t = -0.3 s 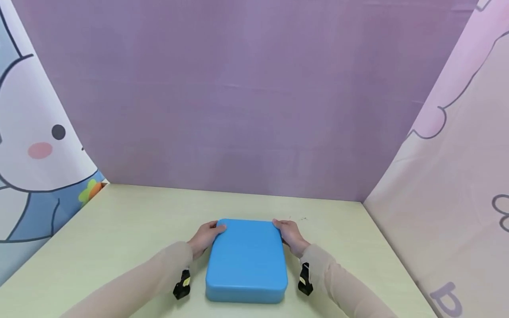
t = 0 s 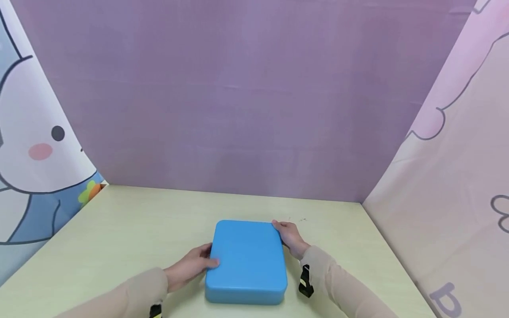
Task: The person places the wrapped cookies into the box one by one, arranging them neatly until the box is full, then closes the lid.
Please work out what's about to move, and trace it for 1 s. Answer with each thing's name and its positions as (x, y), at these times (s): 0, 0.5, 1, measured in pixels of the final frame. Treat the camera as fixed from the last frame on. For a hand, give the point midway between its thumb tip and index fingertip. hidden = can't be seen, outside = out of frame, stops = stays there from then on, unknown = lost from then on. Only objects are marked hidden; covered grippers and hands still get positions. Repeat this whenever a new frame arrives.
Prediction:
right hand: (272, 224) (271, 225) (275, 257)

